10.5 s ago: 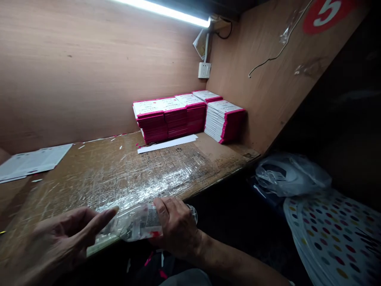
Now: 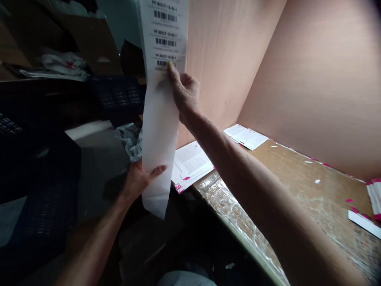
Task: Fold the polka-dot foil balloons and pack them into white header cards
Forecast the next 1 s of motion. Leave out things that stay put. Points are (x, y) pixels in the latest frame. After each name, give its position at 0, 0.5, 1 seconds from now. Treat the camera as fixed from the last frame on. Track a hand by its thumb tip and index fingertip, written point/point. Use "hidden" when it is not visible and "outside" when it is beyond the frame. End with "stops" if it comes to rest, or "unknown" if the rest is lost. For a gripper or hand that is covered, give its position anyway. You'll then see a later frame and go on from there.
strip of barcode labels: (163, 95) (160, 87) (159, 98)
left hand: (165, 164)/(159, 160) (157, 142)/(153, 143) (166, 148)/(161, 147)

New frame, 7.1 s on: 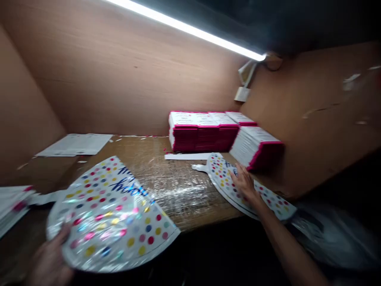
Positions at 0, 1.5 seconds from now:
half-folded stack of polka-dot foil balloons: (247, 189) (219, 180)

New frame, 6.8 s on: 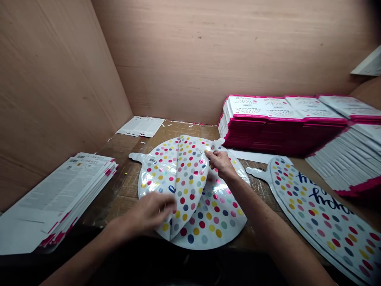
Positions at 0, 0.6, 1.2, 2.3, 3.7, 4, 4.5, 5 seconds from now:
single polka-dot foil balloon: (190, 184) (201, 192) (226, 192) (215, 166) (205, 159) (206, 158) (206, 157) hidden
left hand: (174, 209)/(175, 213) (215, 164)/(205, 154) (223, 190)/(212, 194) (189, 162)/(191, 164) (187, 156)/(185, 159) (190, 154)/(184, 147) (200, 157)/(192, 148) (211, 166)/(203, 163)
right hand: (205, 150)/(208, 159) (224, 177)/(223, 167) (193, 259)/(184, 248) (233, 156)/(238, 163) (234, 160)/(233, 167) (234, 161)/(234, 167) (223, 167)/(215, 164) unknown

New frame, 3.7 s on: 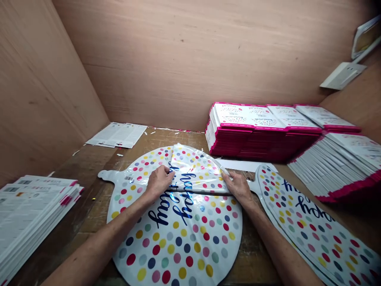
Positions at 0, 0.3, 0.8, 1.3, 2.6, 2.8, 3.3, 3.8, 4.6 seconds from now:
single polka-dot foil balloon: (193, 172) (194, 172) (194, 170) hidden (167, 231) (163, 209) (155, 201) (158, 190) (166, 196)
left hand: (173, 171)/(171, 173) (176, 169)/(170, 160) (187, 171)/(179, 160) (199, 185)/(191, 178) (138, 258)/(156, 237) (142, 235)/(151, 226) (132, 221)/(112, 204) (137, 208)/(138, 192) (150, 195)/(146, 191)
right hand: (223, 173)/(223, 178) (224, 173)/(224, 178) (213, 181)/(205, 177) unknown

